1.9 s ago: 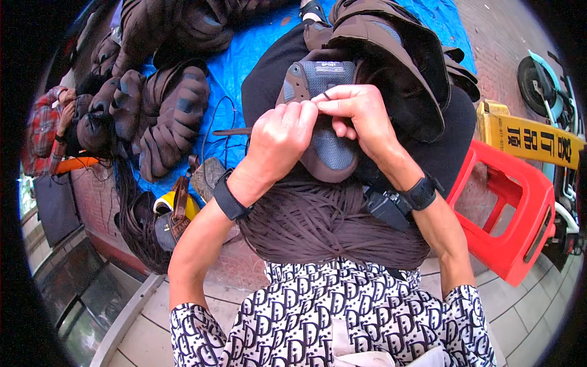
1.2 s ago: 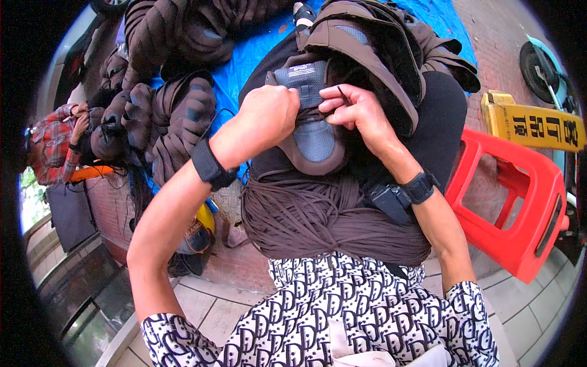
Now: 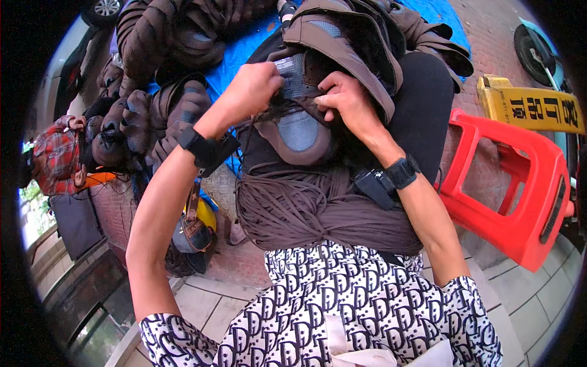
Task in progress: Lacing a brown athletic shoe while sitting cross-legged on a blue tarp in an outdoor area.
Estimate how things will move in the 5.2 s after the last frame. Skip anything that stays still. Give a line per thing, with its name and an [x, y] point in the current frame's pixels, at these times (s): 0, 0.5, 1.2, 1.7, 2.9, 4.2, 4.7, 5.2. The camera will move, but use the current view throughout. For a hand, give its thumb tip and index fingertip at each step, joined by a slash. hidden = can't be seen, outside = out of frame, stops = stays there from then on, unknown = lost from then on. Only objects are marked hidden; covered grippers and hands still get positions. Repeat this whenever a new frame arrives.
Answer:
brown athletic shoe upper with blue mesh: [294, 110] [305, 115] [308, 116] [304, 114] [285, 101] [242, 114] [270, 104] [295, 107]
brown shoelace: [290, 105] [313, 96] [315, 99] [309, 103] [278, 86] [239, 97] [268, 88] [293, 89]
left hand: [282, 80]/[276, 83] [303, 88]/[306, 82] [307, 91]/[314, 83] [306, 90]/[313, 91] [115, 179]/[112, 171] [59, 82]/[66, 63] [80, 68]/[90, 47] [98, 90]/[102, 86]
right hand: [317, 99]/[319, 100] [323, 95]/[323, 91] [326, 87]/[324, 85] [324, 88]/[321, 67] [339, 54]/[330, 58] [501, 98]/[492, 103] [324, 129]/[321, 126] [422, 148]/[426, 144]

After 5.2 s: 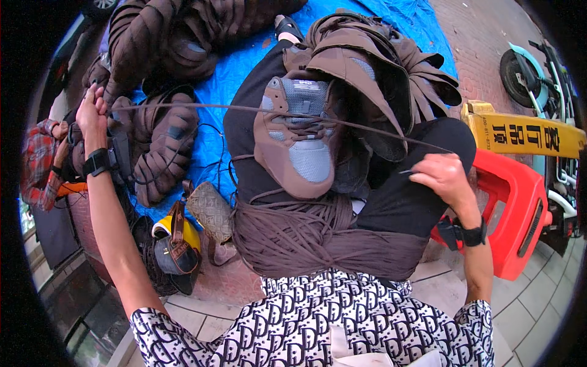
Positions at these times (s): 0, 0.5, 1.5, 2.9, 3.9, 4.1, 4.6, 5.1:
brown athletic shoe upper with blue mesh: [302, 135] [293, 143] [289, 144] [280, 143] [285, 137] stops
brown shoelace: [301, 117] [293, 128] [282, 129] [277, 126] [285, 120] stops
left hand: [91, 89]/[95, 85] [94, 120]/[97, 117] [271, 117]/[266, 114] [257, 113]/[246, 123] [269, 105]/[271, 103] [269, 104]/[271, 101] [273, 109]/[272, 104] [271, 111]/[269, 105]
right hand: [416, 177]/[420, 173] [474, 174]/[475, 173] [288, 121]/[290, 127] [280, 114]/[288, 111] [296, 92]/[294, 100] [290, 93]/[292, 86] [287, 103]/[292, 93] [290, 95]/[289, 87]

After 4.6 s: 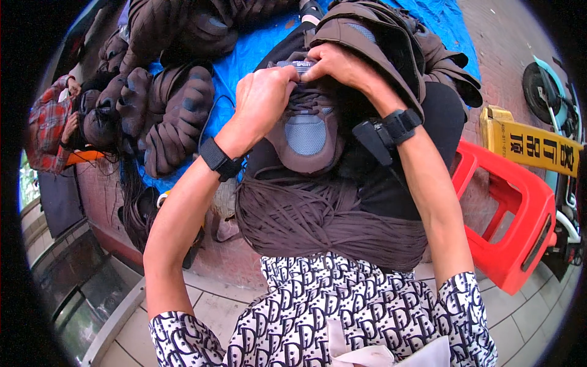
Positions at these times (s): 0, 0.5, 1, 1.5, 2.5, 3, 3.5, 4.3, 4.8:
brown athletic shoe upper with blue mesh: [304, 115] [304, 115] [310, 115] [314, 117] [315, 120] [317, 122] [321, 125] stops
brown shoelace: [303, 97] [304, 97] [311, 98] [314, 98] [314, 105] [315, 107] [319, 111] stops
left hand: [291, 83]/[291, 79] [289, 85]/[288, 80] [303, 82]/[302, 78] [302, 85]/[298, 82] [304, 84]/[299, 46] [306, 94]/[317, 71] [313, 93]/[319, 68] [311, 98]/[314, 72] [313, 92]/[313, 68]
right hand: [306, 80]/[312, 71] [310, 71]/[310, 64] [310, 69]/[314, 57] [310, 66]/[313, 57] [305, 64]/[310, 58] [325, 86]/[320, 82] [326, 96]/[321, 88] [322, 104]/[316, 91] [323, 100]/[319, 93]

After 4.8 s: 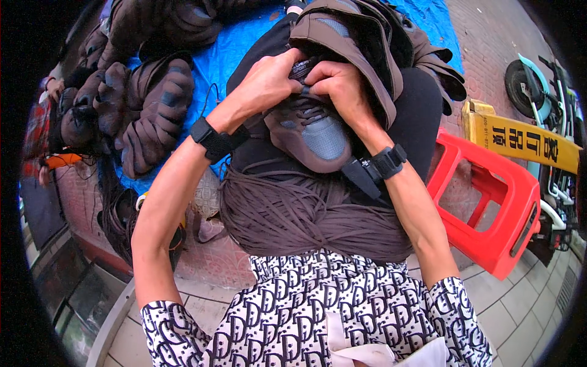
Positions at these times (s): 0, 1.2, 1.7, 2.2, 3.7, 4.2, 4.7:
brown shoelace: [306, 104] [310, 95] [317, 85] [338, 92] [311, 89] [305, 89] [311, 87]
left hand: [300, 82]/[300, 57] [303, 82]/[300, 74] [294, 82]/[291, 77] unknown
right hand: [311, 90]/[307, 83] [331, 82]/[328, 67] [343, 82]/[333, 74] [542, 147]/[543, 118] [322, 84]/[321, 78] [318, 81]/[316, 76] [323, 78]/[323, 73]

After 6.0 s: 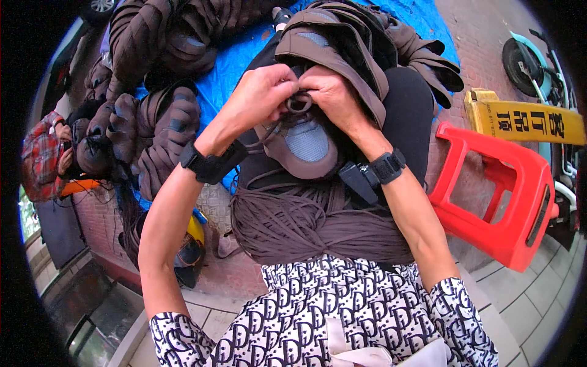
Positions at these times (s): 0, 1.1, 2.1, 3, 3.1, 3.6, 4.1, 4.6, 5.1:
brown athletic shoe upper with blue mesh: [302, 124] [301, 125] [302, 126] [299, 130] [298, 129] [296, 123] [289, 123] [281, 119] [296, 121]
brown shoelace: [297, 104] [293, 116] [294, 116] [284, 123] [285, 120] [290, 103] [280, 101] [275, 91] [293, 95]
left hand: [294, 85]/[293, 91] [283, 95]/[281, 86] [282, 93]/[283, 91] [278, 84]/[287, 80] [277, 85]/[284, 73] [270, 102]/[271, 94] [213, 98]/[231, 95] [101, 153]/[106, 145] [111, 129]/[118, 123]
right hand: [303, 95]/[296, 89] [306, 97]/[306, 91] [302, 102]/[297, 96] [285, 98]/[283, 99] [280, 96]/[280, 95] [301, 73]/[302, 55] [314, 60]/[303, 61] [373, 66]/[376, 67] [465, 95]/[462, 90]

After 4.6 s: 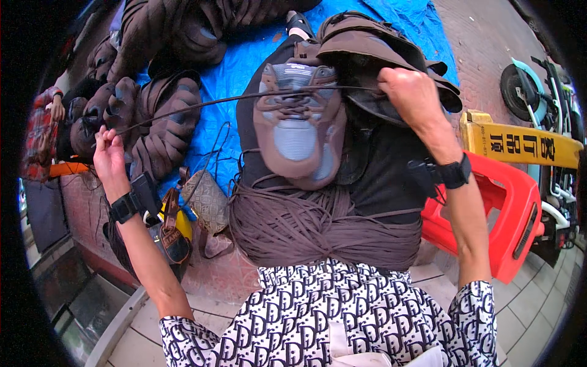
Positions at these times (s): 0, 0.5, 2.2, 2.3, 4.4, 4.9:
brown athletic shoe upper with blue mesh: [294, 120] [311, 124] [304, 124] [304, 124] [308, 127] [308, 131]
brown shoelace: [293, 92] [311, 98] [294, 103] [295, 103] [307, 110] [308, 113]
left hand: [98, 133]/[103, 126] [111, 109]/[119, 104] [270, 88]/[267, 85] [270, 88]/[268, 85] [304, 71]/[298, 77] [307, 91]/[309, 88]
right hand: [388, 81]/[390, 82] [467, 115]/[464, 111] [300, 96]/[298, 93] [300, 97]/[298, 93] [324, 90]/[323, 94] [334, 99]/[337, 97]

